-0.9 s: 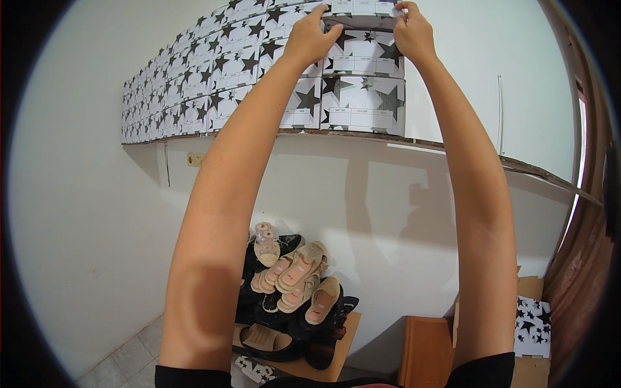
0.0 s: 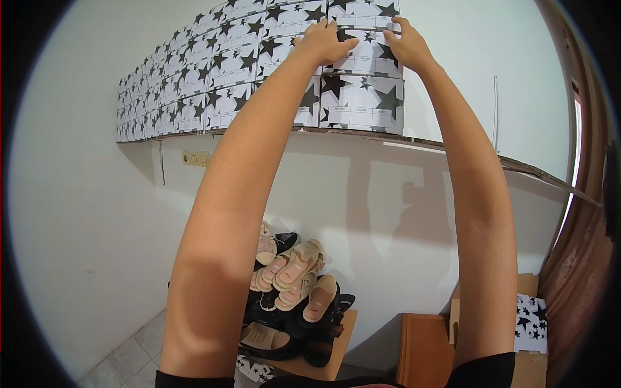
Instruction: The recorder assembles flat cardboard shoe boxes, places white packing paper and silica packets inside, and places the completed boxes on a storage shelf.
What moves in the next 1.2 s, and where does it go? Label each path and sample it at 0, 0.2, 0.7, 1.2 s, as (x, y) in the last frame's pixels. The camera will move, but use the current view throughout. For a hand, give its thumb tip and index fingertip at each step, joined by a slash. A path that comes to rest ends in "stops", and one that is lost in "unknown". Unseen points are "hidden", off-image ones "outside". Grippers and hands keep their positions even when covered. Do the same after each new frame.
left hand: (356, 43)/(333, 24) (360, 54)/(340, 28) (433, 143)/(427, 88) outside/(471, 375)
right hand: (388, 31)/(393, 21) (382, 38)/(389, 22) (453, 149)/(458, 147) outside

